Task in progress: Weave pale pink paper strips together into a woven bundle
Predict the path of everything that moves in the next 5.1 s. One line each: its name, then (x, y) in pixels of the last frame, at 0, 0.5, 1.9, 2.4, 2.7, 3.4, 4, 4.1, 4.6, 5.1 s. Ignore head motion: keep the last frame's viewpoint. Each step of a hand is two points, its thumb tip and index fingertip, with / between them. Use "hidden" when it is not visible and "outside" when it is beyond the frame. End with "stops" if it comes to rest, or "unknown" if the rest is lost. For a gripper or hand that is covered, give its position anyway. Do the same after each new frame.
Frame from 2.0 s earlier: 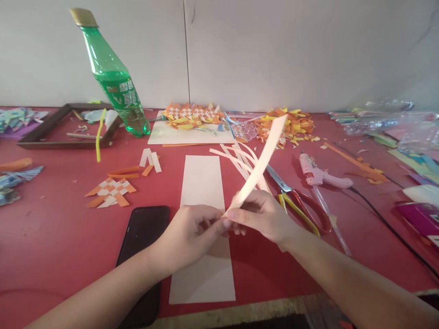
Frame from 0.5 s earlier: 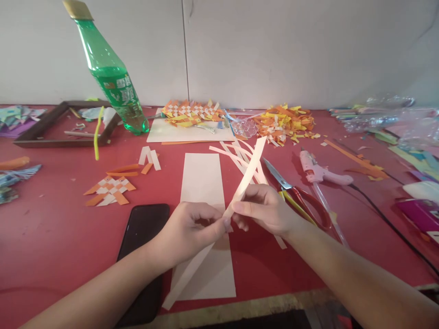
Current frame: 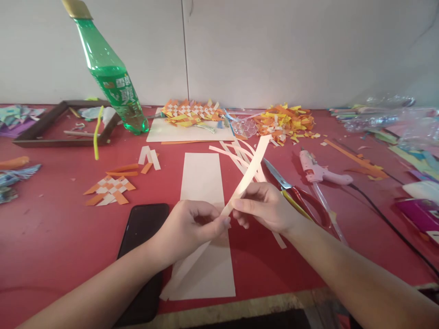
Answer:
long pale pink paper strip: (221, 221) (220, 228) (218, 235) (215, 243) (209, 245) (204, 257) (205, 257) (203, 257) (203, 250) (261, 245)
left hand: (230, 219)/(223, 237) (233, 217)/(232, 239) (232, 214)/(233, 234) (230, 217)/(231, 236) (230, 212)/(230, 235) (231, 219)/(230, 243) (232, 211)/(229, 210) (229, 211)/(228, 220) (218, 196)/(215, 200) (227, 203)/(222, 210)
right hand: (233, 200)/(235, 207) (228, 210)/(235, 216) (228, 202)/(238, 210) (234, 196)/(243, 203) (229, 205)/(236, 213) (236, 193)/(243, 200) (229, 199)/(238, 210) (227, 202)/(236, 211) (246, 175)/(252, 187) (225, 208)/(231, 212)

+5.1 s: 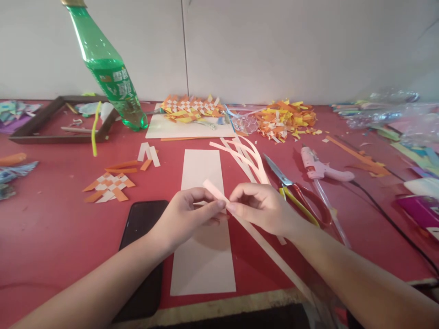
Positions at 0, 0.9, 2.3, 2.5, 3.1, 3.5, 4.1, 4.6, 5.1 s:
long pale pink paper strip: (262, 242) (260, 260) (250, 229) (246, 228) (228, 210) (217, 202) (200, 183) (164, 170) (244, 223)
left hand: (228, 200)/(223, 207) (229, 207)/(229, 210) (199, 173)/(195, 180) (228, 206)/(220, 209) (201, 172)/(199, 188) (219, 191)/(212, 200) (222, 193)/(216, 201) (185, 168)/(183, 179) (250, 258)/(235, 249)
right hand: (226, 205)/(232, 209) (229, 203)/(233, 206) (232, 207)/(236, 208) (229, 206)/(234, 209) (230, 208)/(232, 208) (228, 209)/(232, 209) (230, 206)/(234, 207) (241, 198)/(242, 199) (233, 193)/(231, 206)

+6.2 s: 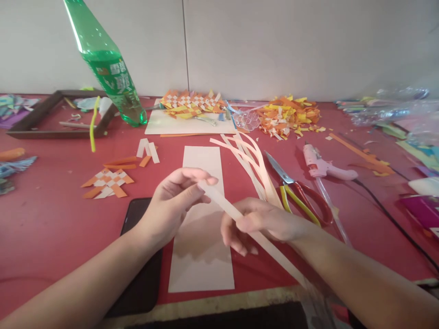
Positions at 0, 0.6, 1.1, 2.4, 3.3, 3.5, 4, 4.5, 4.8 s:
long pale pink paper strip: (261, 239) (259, 256) (243, 265) (247, 265) (249, 260) (248, 258) (253, 252) (246, 251) (245, 248)
left hand: (208, 185)/(207, 181) (216, 193)/(218, 188) (226, 200)/(225, 210) (223, 195)/(217, 205) (224, 199)/(216, 211) (223, 198)/(216, 210) (227, 199)/(220, 213) (224, 197)/(215, 210) (228, 201)/(224, 213)
right hand: (235, 225)/(232, 244) (229, 206)/(231, 209) (225, 199)/(227, 203) (225, 199)/(228, 203) (228, 196)/(232, 204) (228, 198)/(234, 205) (229, 193)/(234, 202) (228, 198)/(236, 207) (229, 195)/(235, 206)

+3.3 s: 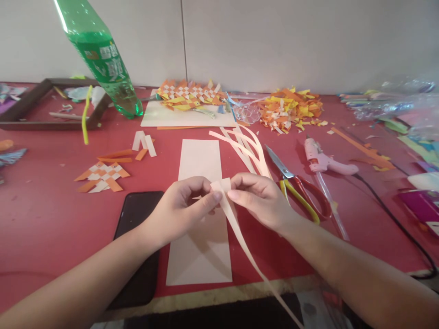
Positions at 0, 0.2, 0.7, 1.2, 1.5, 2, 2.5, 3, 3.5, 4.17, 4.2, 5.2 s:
long pale pink paper strip: (248, 254) (247, 252) (252, 247) (245, 246) (243, 242) (239, 240) (235, 234) (234, 228) (236, 219) (233, 215) (232, 211) (229, 212)
left hand: (222, 193)/(215, 205) (222, 192)/(214, 204) (226, 193)/(219, 207) (223, 191)/(213, 205) (227, 195)/(223, 207) (222, 189)/(215, 204) (224, 194)/(221, 204) (227, 196)/(224, 207) stops
right hand: (227, 190)/(231, 198) (226, 193)/(233, 199) (228, 187)/(233, 196) (227, 192)/(235, 202) (228, 189)/(233, 201) (228, 188)/(235, 201) (227, 197)/(233, 207) (229, 194)/(235, 206) (227, 191)/(235, 203) (227, 191)/(235, 206) stops

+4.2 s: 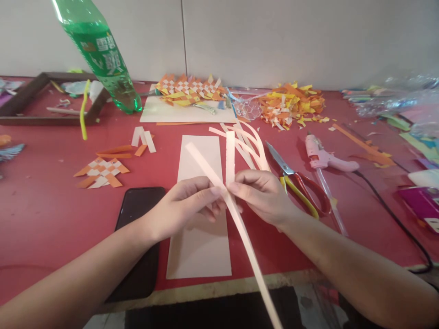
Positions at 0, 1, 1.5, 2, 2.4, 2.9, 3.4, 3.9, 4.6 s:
long pale pink paper strip: (232, 207) (229, 207) (229, 203) (224, 201) (226, 199) (225, 195) (225, 192) (223, 188) (222, 185)
left hand: (225, 190)/(224, 205) (227, 192)/(225, 204) (227, 192)/(227, 207) (223, 186)/(218, 199) (227, 193)/(226, 206) (225, 188)/(220, 203) (226, 193)/(219, 209) (226, 196)/(221, 213) (223, 188)/(217, 203)

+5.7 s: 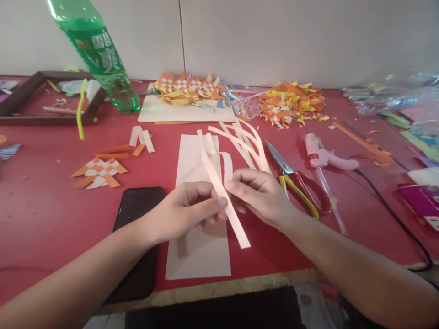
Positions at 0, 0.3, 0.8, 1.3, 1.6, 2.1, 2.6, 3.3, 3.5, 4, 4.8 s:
long pale pink paper strip: (217, 180) (217, 172) (213, 175) (210, 170) (215, 165) (214, 159) (208, 156) (231, 187) (275, 153) (275, 171) (268, 175)
pale pink paper sheet: (198, 208) (198, 208) (198, 208) (198, 208) (198, 208) (198, 208) (198, 208) (198, 208) (198, 208) (198, 208) (221, 216)
left hand: (228, 198)/(224, 214) (228, 194)/(219, 209) (228, 197)/(224, 214) (225, 191)/(221, 206) (228, 196)/(227, 209) (224, 188)/(219, 201) (224, 195)/(218, 210) (235, 229)/(214, 247) (235, 212)/(218, 232) (221, 189)/(211, 211) (222, 192)/(219, 199)
right hand: (227, 183)/(233, 199) (224, 192)/(234, 203) (224, 184)/(238, 197) (226, 186)/(241, 205) (227, 182)/(236, 202) (226, 183)/(234, 200) (220, 193)/(233, 203) (230, 155)/(223, 164) (253, 133)/(247, 129) (242, 146)/(239, 140) (220, 165)/(214, 128)

